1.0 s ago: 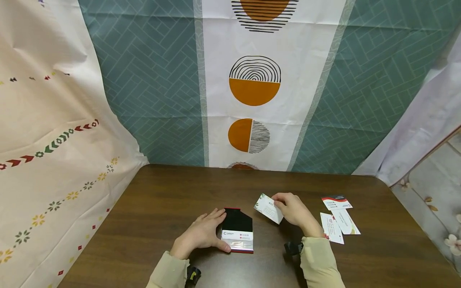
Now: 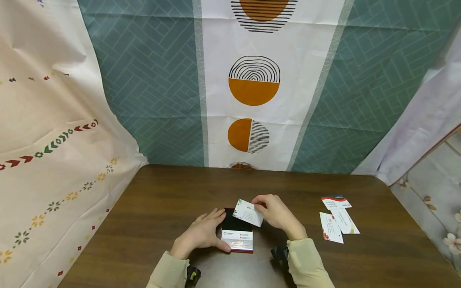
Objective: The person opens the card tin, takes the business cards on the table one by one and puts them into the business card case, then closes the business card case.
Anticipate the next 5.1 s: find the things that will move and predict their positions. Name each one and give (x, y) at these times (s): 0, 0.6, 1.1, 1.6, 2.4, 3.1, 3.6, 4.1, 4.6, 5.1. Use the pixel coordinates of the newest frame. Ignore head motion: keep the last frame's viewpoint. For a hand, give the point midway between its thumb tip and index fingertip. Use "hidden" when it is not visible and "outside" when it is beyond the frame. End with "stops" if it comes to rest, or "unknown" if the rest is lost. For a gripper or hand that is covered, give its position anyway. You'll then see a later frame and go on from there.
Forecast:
white business card with green leaf border: (249, 213) (243, 217) (239, 220) (238, 228) (237, 236) stops
right hand: (252, 207) (245, 210) (241, 214) (240, 220) (239, 231) (240, 234) (239, 233) (256, 218) (292, 195) (339, 192)

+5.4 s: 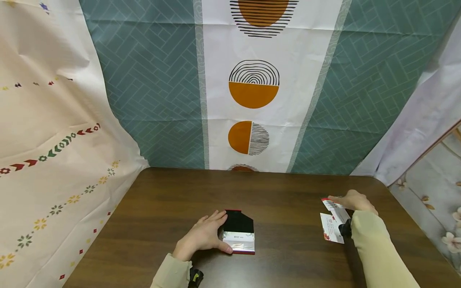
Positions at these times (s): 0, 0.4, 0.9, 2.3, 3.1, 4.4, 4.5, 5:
business card with red and dark wave: (334, 203) (335, 204) (335, 202) (319, 182) (282, 191) (246, 215) (245, 218) (242, 227)
right hand: (339, 199) (339, 202) (340, 204) (319, 184) (287, 189) (244, 209) (243, 211) (240, 219)

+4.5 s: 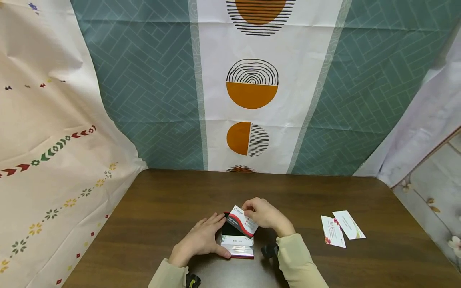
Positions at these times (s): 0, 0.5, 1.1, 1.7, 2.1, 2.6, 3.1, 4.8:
business card with red and dark wave: (243, 222) (240, 231) (238, 239) (237, 242) stops
right hand: (241, 214) (238, 223) (235, 232) (234, 239) (235, 240) (234, 239) (233, 232) (342, 228)

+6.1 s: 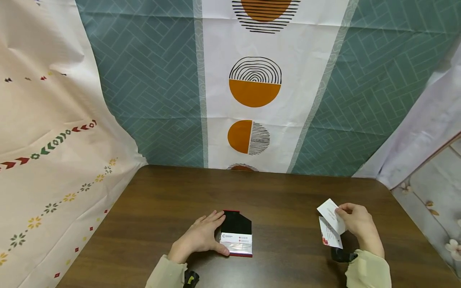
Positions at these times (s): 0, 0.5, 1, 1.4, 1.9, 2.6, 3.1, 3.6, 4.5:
white business card with green swoosh: (332, 216) (318, 212) (292, 209) (268, 211) (251, 215) (237, 228) (237, 234) (236, 238) (236, 241)
right hand: (337, 210) (323, 206) (295, 203) (268, 203) (250, 208) (236, 221) (236, 229) (235, 235) (237, 237)

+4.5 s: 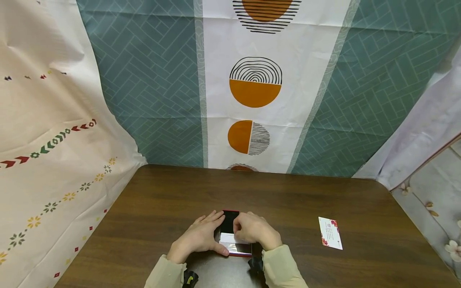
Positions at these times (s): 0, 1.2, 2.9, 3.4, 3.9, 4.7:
white business card with red flowers: (331, 233) (331, 233) (330, 232) (329, 231) (328, 230) (303, 217)
right hand: (236, 237) (308, 206) (329, 231) unknown

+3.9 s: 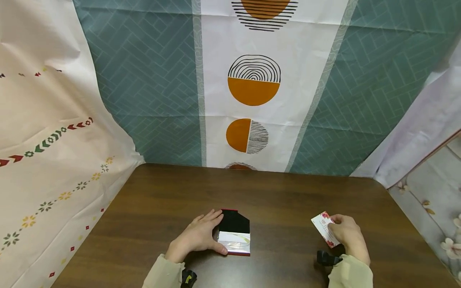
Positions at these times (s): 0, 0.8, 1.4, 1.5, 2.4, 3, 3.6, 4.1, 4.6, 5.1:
white business card with red flowers: (326, 229) (302, 216) (280, 209) (275, 209) (239, 219) (236, 228) (234, 234) (233, 236) stops
right hand: (329, 224) (304, 211) (283, 208) (280, 208) (243, 215) (240, 220) (237, 227) (236, 231) (237, 236) (236, 236)

